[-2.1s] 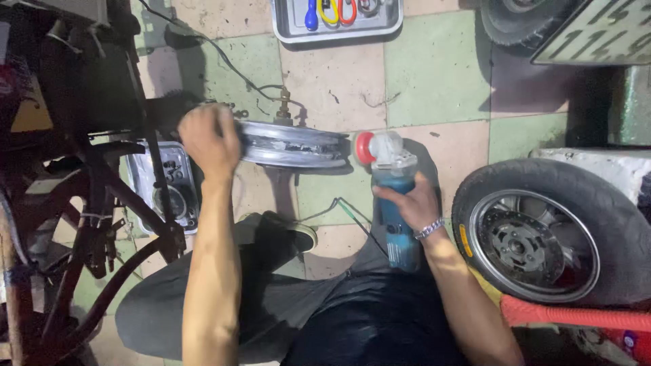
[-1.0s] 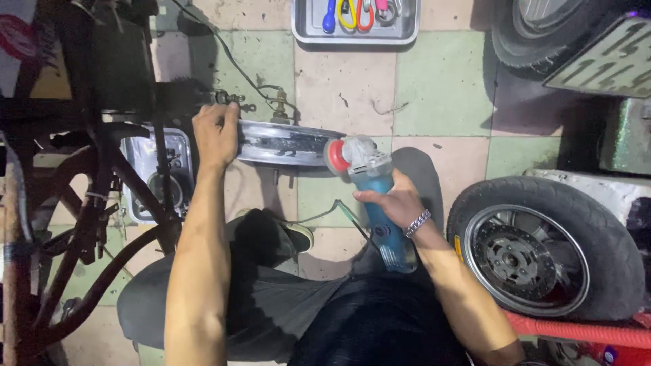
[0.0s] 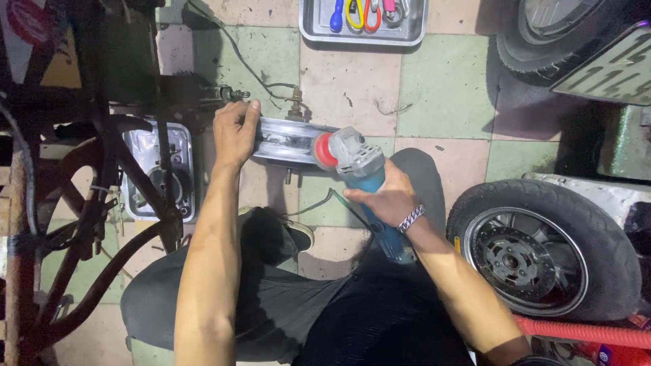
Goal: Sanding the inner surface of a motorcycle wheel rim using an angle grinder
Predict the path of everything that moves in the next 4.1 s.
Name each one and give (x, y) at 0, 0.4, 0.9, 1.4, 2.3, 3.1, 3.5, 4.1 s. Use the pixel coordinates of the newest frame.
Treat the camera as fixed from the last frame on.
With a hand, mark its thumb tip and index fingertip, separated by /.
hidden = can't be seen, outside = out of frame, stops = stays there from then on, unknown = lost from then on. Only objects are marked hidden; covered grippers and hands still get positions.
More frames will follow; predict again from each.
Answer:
blue angle grinder with red cup brush: (369, 188) (370, 186) (379, 187) (380, 184) (388, 184) (375, 186) stops
left hand: (257, 103)/(257, 122) (258, 100)/(260, 121) (260, 101)/(263, 121) (264, 102)/(264, 123) (266, 100)/(269, 121) stops
right hand: (340, 192)/(368, 169) (340, 192)/(369, 169) (348, 195)/(375, 170) (347, 193)/(373, 167) (355, 189)/(383, 169) (341, 194)/(376, 168) stops

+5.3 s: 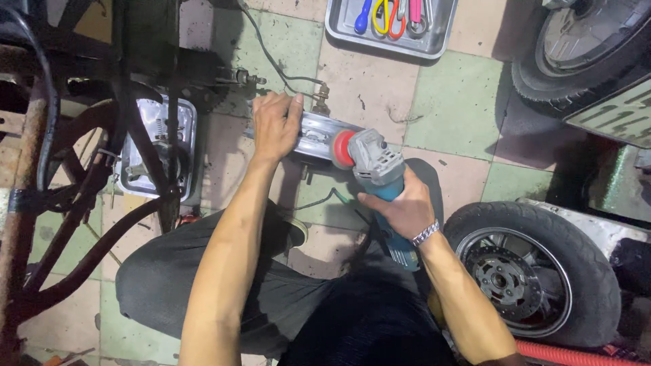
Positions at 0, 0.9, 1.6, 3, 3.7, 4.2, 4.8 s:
blue angle grinder with red cup brush: (384, 189) (388, 189) (393, 188) (398, 192) (401, 198) (388, 187) (381, 189)
bare silver wheel rim: (310, 134) (312, 134) (314, 135) (333, 140) (306, 133) stops
left hand: (299, 95)/(297, 116) (298, 93)/(300, 120) (294, 92)/(302, 111) (320, 102)/(325, 114) (284, 92)/(282, 93) (292, 89)/(285, 109) (283, 88)/(277, 108)
right hand: (354, 197)/(382, 172) (354, 194)/(385, 169) (365, 195)/(396, 173) (370, 197)/(399, 172) (372, 194)/(395, 183) (358, 185)/(381, 167) (351, 190)/(372, 174)

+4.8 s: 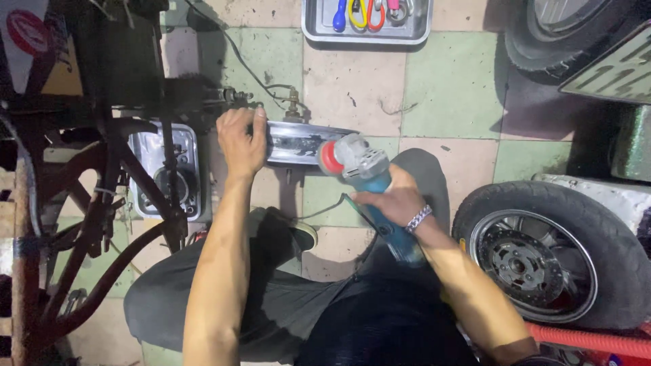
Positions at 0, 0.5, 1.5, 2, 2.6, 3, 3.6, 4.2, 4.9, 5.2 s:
blue angle grinder with red cup brush: (377, 191) (374, 187) (370, 194) (363, 187) (379, 189) (384, 191) (381, 194) (394, 200) (369, 199) (361, 197)
left hand: (261, 108)/(261, 127) (263, 107)/(262, 126) (267, 108)/(269, 126) (269, 111)/(273, 130) (274, 111)/(274, 132) (269, 111)/(271, 132) (240, 114)/(245, 131) (281, 117)/(278, 130) (266, 104)/(257, 128) (263, 101)/(261, 125)
right hand: (346, 197)/(368, 177) (344, 194)/(371, 172) (340, 201)/(365, 176) (337, 198)/(364, 170) (350, 195)/(377, 171) (355, 194)/(380, 173) (351, 197)/(385, 171) (366, 195)/(386, 188) (345, 199)/(359, 189) (336, 197)/(353, 181)

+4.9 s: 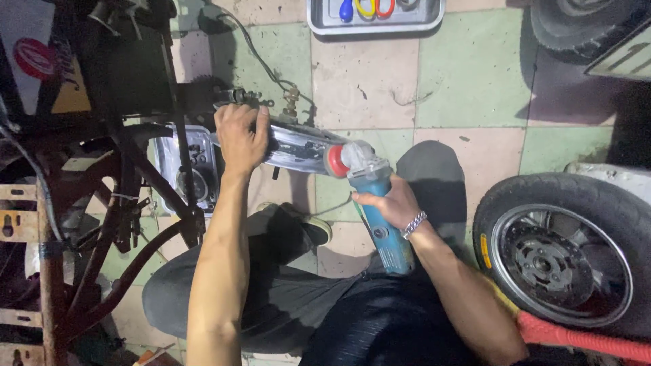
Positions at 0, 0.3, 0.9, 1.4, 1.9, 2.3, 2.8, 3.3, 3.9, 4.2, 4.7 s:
left hand: (267, 107)/(260, 130) (263, 104)/(263, 128) (250, 104)/(259, 128) (249, 104)/(256, 127) (260, 107)/(266, 129) (251, 106)/(259, 129) (255, 106)/(261, 131) (253, 108)/(259, 132) (258, 105)/(266, 130) stops
right hand: (348, 198)/(365, 188) (339, 197)/(358, 180) (343, 200)/(367, 180) (342, 195)/(365, 173) (342, 203)/(362, 181) (353, 193)/(381, 172) (356, 195)/(383, 176) (346, 197)/(372, 175) (337, 198)/(373, 169) (344, 198)/(369, 172) (338, 200)/(367, 174)

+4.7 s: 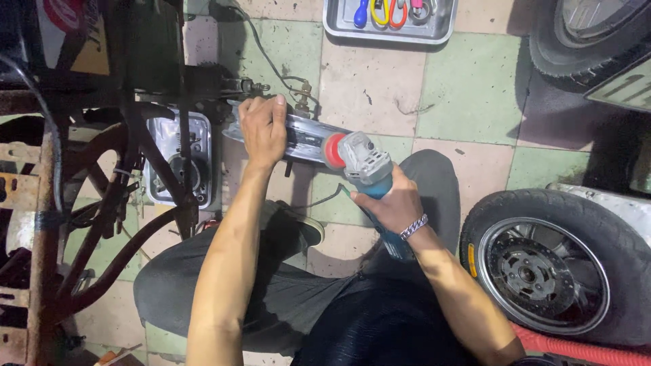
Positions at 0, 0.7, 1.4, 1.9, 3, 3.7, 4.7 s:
left hand: (281, 96)/(282, 121) (283, 97)/(286, 121) (285, 96)/(288, 121) (283, 96)/(287, 118) (286, 101)/(295, 109) stops

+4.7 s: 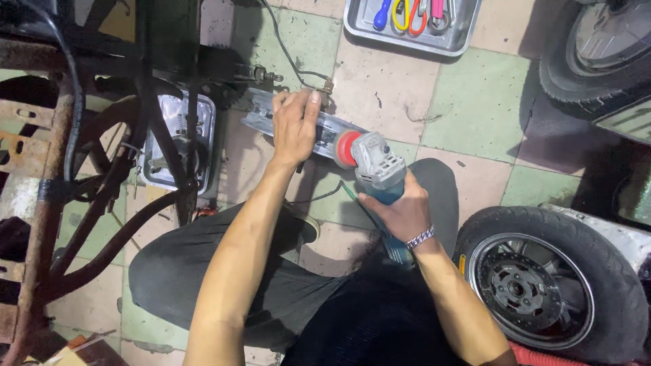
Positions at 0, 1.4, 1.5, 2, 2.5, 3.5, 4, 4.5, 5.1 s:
blue angle grinder with red cup brush: (384, 191) (399, 198) (396, 197) (403, 198) (398, 200) (409, 207) (410, 217) (385, 187) (370, 177)
bare silver wheel rim: (312, 129) (319, 132) (321, 132) (320, 134) (322, 135) (300, 128) (294, 142) (275, 135) (279, 137)
left hand: (316, 95)/(319, 105) (311, 93)/(314, 103) (313, 93)/(314, 105) (301, 91)/(303, 102) (304, 91)/(298, 105) (329, 171)/(345, 115) (263, 165)/(275, 116) (228, 103)/(227, 107) (245, 104)/(249, 119)
right hand: (353, 197)/(388, 172) (373, 195)/(392, 184) (375, 198)/(391, 181) (383, 192)/(399, 185) (378, 196)/(395, 187) (390, 201)/(404, 200) (390, 210)/(404, 203) (360, 187)/(379, 170) (340, 181)/(365, 160)

